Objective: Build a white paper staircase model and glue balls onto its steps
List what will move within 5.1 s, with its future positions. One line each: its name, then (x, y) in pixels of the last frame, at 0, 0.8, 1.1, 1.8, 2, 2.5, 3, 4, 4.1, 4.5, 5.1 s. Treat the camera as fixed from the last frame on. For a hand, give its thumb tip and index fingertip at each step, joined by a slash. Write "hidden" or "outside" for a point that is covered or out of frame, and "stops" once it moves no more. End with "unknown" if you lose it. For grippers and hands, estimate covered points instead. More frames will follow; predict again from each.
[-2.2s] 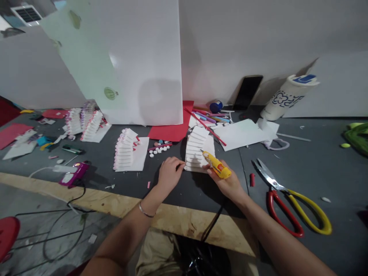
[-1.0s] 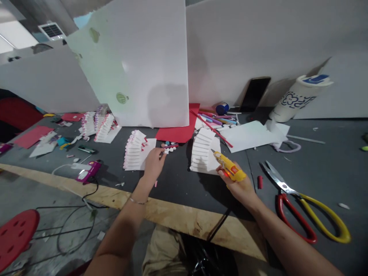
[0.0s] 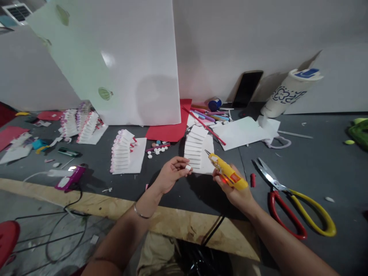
yellow hot glue gun: (228, 172) (219, 186) (217, 188) (216, 189) (216, 190) (216, 189) (217, 190) (216, 189) (216, 188) (217, 180) (212, 177)
small white ball: (188, 167) (185, 166) (186, 166) (187, 167) (187, 168) (187, 168) (187, 168) (186, 167) (186, 167) (181, 162) (185, 156)
left hand: (191, 172)/(188, 164) (185, 169)/(186, 165) (187, 169)/(185, 164) (189, 170)/(188, 165) (189, 170)/(189, 166) (190, 171)/(188, 167) (190, 171)/(188, 168) (189, 170)/(187, 167) (189, 170)/(187, 167) (184, 164)/(181, 160) (184, 158)/(187, 155)
right hand: (214, 176)/(216, 175) (207, 191)/(211, 188) (207, 194)/(211, 191) (206, 195)/(213, 193) (206, 194)/(213, 192) (206, 193)/(215, 193) (207, 192)/(215, 193) (205, 193)/(215, 194) (206, 192)/(216, 193) (207, 187)/(214, 185) (205, 184)/(212, 182)

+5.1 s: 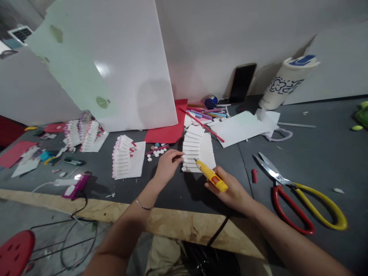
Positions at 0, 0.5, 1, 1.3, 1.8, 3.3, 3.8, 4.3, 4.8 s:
left hand: (183, 159)/(185, 156) (184, 157)/(187, 157) (184, 156)/(185, 157) (183, 156)/(187, 155) (185, 156)/(186, 156) (182, 157)/(185, 157) (180, 157)/(185, 155) (182, 167)/(186, 164) (183, 168)/(187, 164)

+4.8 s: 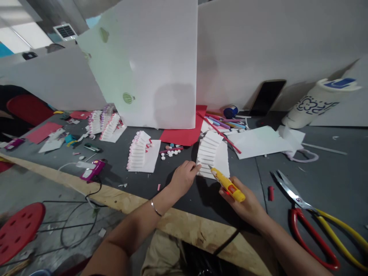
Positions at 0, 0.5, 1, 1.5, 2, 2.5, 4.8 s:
small white ball: hidden hidden (168, 150) (170, 150) (195, 158) (188, 162) (208, 163)
left hand: (196, 170)/(200, 167) (167, 160)/(169, 162) (166, 153)/(170, 151) (171, 152)/(172, 149) (196, 157)/(194, 160) (190, 163)/(190, 161) (210, 163)/(210, 161)

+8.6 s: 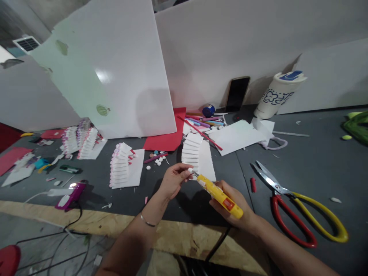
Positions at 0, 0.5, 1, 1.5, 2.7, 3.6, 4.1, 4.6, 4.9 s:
yellow hot glue gun: (220, 196) (220, 197) (219, 196) (219, 195) (218, 181) stops
small white ball: (190, 170) (190, 171) (190, 171) (188, 170) (184, 158) stops
left hand: (193, 172)/(191, 169) (192, 171)/(190, 170) (190, 171)/(188, 172) (188, 170)/(188, 171) (183, 161)/(185, 161) (181, 159)/(183, 161) (180, 160)/(186, 159) (183, 159)/(185, 157) (184, 159)/(187, 157)
right hand: (209, 200)/(218, 199) (209, 200)/(217, 200) (208, 200)/(216, 200) (209, 198)/(218, 198) (210, 185)/(218, 188) stops

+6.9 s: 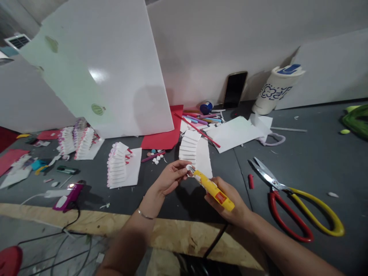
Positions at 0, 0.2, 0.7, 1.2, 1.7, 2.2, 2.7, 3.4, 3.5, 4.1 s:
yellow hot glue gun: (214, 191) (214, 192) (215, 191) (215, 191) (214, 191) (215, 192) (215, 191) (217, 181) stops
small white ball: (189, 167) (189, 168) (189, 167) (188, 167) (187, 167) (189, 169) (181, 162) (179, 150) stops
left hand: (191, 171)/(190, 166) (191, 171)/(190, 166) (190, 171)/(190, 166) (190, 171)/(190, 166) (189, 170)/(189, 166) (190, 172)/(191, 167) (182, 164)/(182, 161) (179, 153)/(182, 153) stops
right hand: (205, 195)/(211, 194) (205, 195)/(212, 195) (205, 194)/(213, 195) (205, 194)/(213, 195) (205, 194)/(214, 196) (204, 195)/(213, 196) (205, 195)/(213, 195) (208, 186)/(215, 188) stops

